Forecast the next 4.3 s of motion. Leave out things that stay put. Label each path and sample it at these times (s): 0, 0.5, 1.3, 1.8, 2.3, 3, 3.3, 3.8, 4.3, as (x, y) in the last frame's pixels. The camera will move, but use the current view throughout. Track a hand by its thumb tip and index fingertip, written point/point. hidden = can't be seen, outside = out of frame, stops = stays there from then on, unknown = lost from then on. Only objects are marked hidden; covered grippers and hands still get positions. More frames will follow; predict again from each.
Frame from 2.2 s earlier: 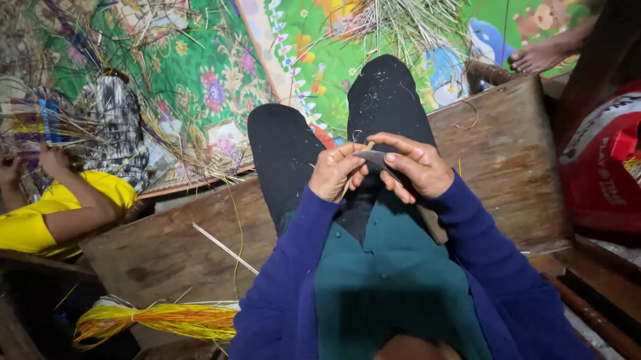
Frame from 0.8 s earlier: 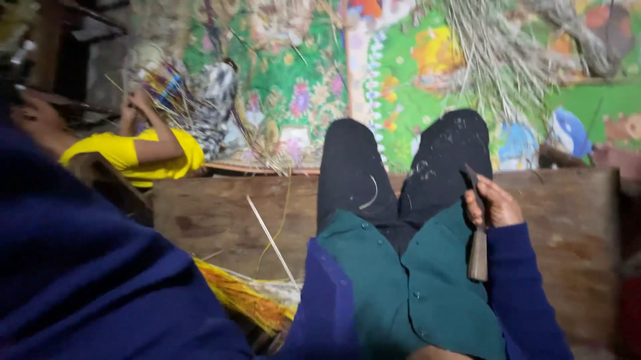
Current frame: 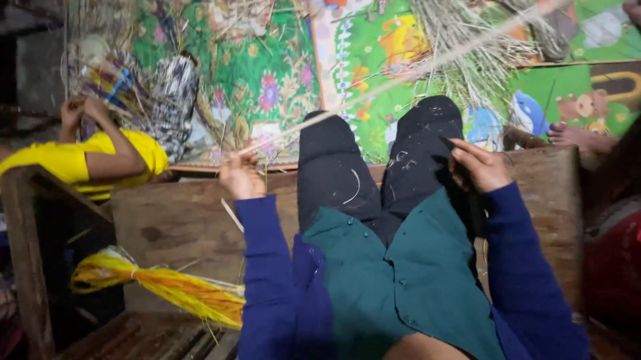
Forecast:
knife with wooden handle: (468, 182) (428, 143) (422, 154) (423, 152) (432, 151) (427, 147) (438, 152) (393, 177) (523, 162)
long bamboo strip: (396, 82) (432, 132) (452, 138) (389, 147) (388, 152) (360, 156) (396, 154) (401, 175) (390, 186)
left hand: (232, 153)/(234, 156) (241, 164)/(240, 165) (243, 185)/(242, 183) (252, 177)/(253, 174) (238, 188)/(236, 182) (233, 186)/(232, 184) (260, 196)/(252, 188) (390, 182)/(385, 171) (370, 193)/(380, 196)
right hand: (453, 152)/(453, 144) (425, 123)/(425, 130) (422, 140)/(424, 134) (419, 135)/(420, 134) (432, 140)/(430, 131) (429, 140)/(430, 133) (440, 141)/(440, 132) (395, 179)/(392, 161) (527, 140)/(526, 137)

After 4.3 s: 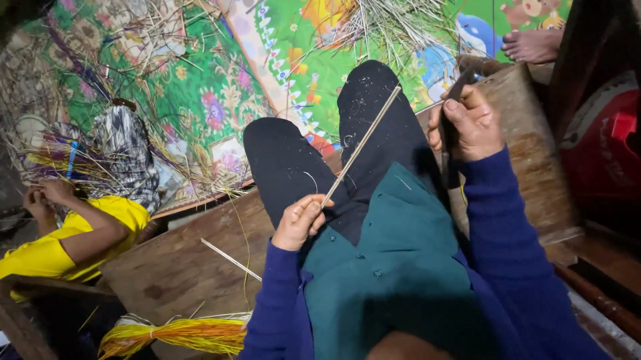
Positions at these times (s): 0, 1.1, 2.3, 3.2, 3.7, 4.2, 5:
knife with wooden handle: (449, 125) (431, 148) (424, 169) (418, 167) (398, 177) (442, 124) (395, 160)
long bamboo strip: (335, 187) (358, 209) (349, 222) (350, 218) (346, 214) (367, 193) (378, 175)
left hand: (317, 202)/(329, 200) (360, 205)/(368, 191) (360, 216)/(369, 204) (363, 212)/(367, 200) (361, 207)/(364, 197) (333, 230)/(339, 216) (338, 220)/(339, 209)
right hand: (444, 101)/(443, 96) (396, 167)/(414, 153) (389, 180)/(405, 184) (387, 171)/(405, 180) (361, 193)/(377, 193) (427, 121)/(426, 129) (373, 171)/(383, 172)

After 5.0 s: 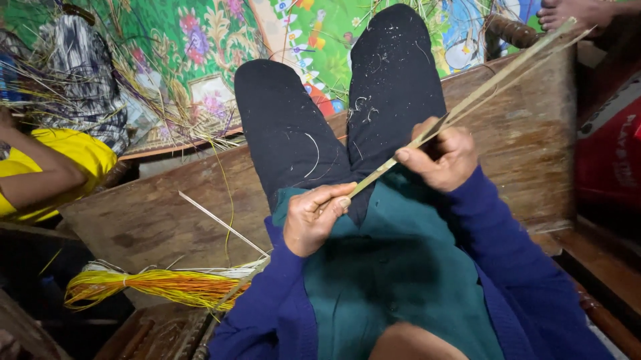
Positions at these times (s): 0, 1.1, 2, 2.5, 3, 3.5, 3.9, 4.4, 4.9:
knife with wooden handle: (431, 137) (433, 131) (405, 158) (406, 162) (397, 163) (388, 163) (394, 165) (401, 164) (405, 160)
long bamboo strip: (406, 152) (407, 147) (395, 144) (392, 143) (343, 172) (378, 160) (383, 158) (410, 122) (426, 99)
left hand: (348, 198)/(352, 185) (333, 205)/(338, 192) (336, 201)/(340, 188) (344, 185)/(350, 172) (309, 183)/(328, 170) (332, 194)/(339, 183) (335, 197)/(341, 185) (334, 189)/(340, 176) (334, 182)/(337, 175)
right hand: (401, 147)/(413, 151) (400, 141)/(413, 145) (353, 186)/(371, 170) (357, 180)/(368, 165) (402, 132)/(408, 139) (361, 181)/(376, 172) (353, 185)/(364, 179) (346, 186)/(352, 170) (344, 184)/(373, 189)

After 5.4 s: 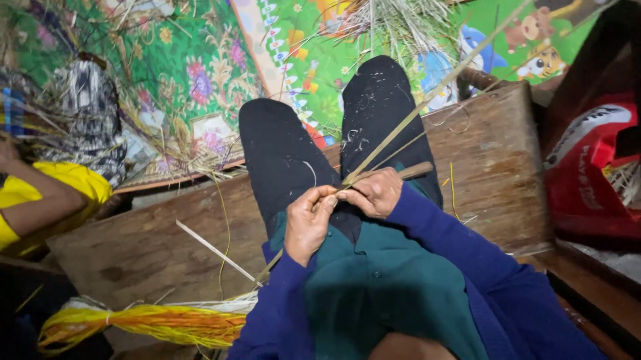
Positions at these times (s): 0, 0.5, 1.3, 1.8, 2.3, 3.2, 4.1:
knife with wooden handle: (396, 176) (383, 182) hidden hidden hidden hidden (354, 177)
long bamboo strip: (396, 132) (367, 143) (353, 134) (346, 135) (347, 138) (353, 141) (370, 142)
left hand: (332, 197)/(335, 190) (331, 196)/(334, 189) (315, 193)/(313, 187) (317, 192)/(317, 184) (319, 191)/(320, 186) (322, 197)/(322, 192) (330, 198)/(331, 192)
right hand: (341, 194)/(365, 200) (342, 184)/(359, 193) (345, 173)/(346, 174) (330, 166)/(334, 183) (335, 169)/(341, 190) (340, 173)/(343, 191) (351, 166)/(336, 171)

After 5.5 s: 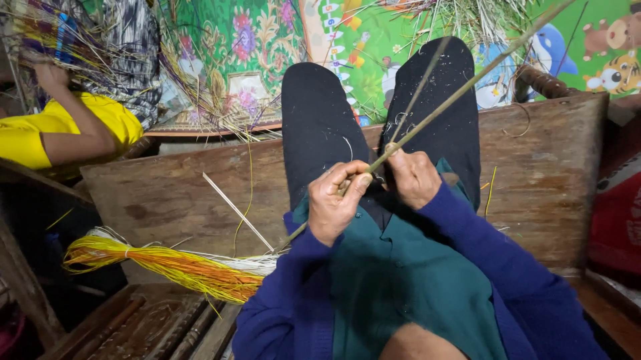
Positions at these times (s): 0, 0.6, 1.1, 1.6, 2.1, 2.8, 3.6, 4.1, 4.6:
knife with wooden handle: (421, 176) hidden hidden (387, 163) (395, 164) (394, 168) (358, 161) (362, 162) (373, 148)
long bamboo strip: (426, 122) (450, 173) (376, 136) (315, 115) (344, 118) (358, 139) (337, 119) (377, 123) (407, 148)
left hand: (369, 174)/(368, 167) (380, 188)/(374, 184) (338, 174)/(340, 173) (314, 137)/(317, 135) (324, 169)/(326, 161) (333, 175)/(338, 166) (323, 152)/(327, 141) (345, 161)/(344, 156) (360, 163)/(359, 157)
right hand: (389, 148)/(384, 178) (382, 159)/(389, 194) (427, 94)/(426, 101) (353, 161)/(349, 161) (389, 94)/(393, 110) (393, 100)/(397, 116) (350, 146)/(348, 155) (357, 147)/(356, 158) (372, 147)/(374, 166)

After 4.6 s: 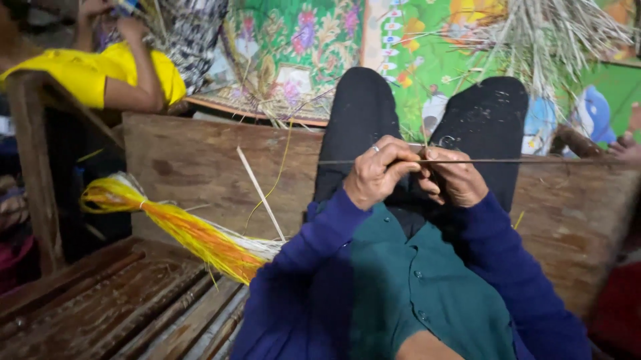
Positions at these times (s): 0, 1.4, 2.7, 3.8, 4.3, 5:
knife with wooden handle: (428, 155) (434, 166) (538, 161) (453, 166) (431, 161) (413, 192)
long bamboo strip: (466, 161) (492, 212) (241, 107) (218, 148) (148, 190) (171, 219)
thin pale bamboo sliver: hidden hidden (580, 109) (459, 119) (448, 83) (394, 129)
left hand: (419, 163)/(419, 158) (409, 183)/(425, 165) (232, 131)/(234, 126) (200, 155)/(208, 151) (133, 199)/(139, 189) (287, 138)/(286, 108)
right hand: (428, 154)/(424, 173) (431, 166)/(428, 188) (573, 128)/(538, 145) (448, 159)/(444, 170) (432, 165)/(429, 177) (416, 195)/(415, 206)

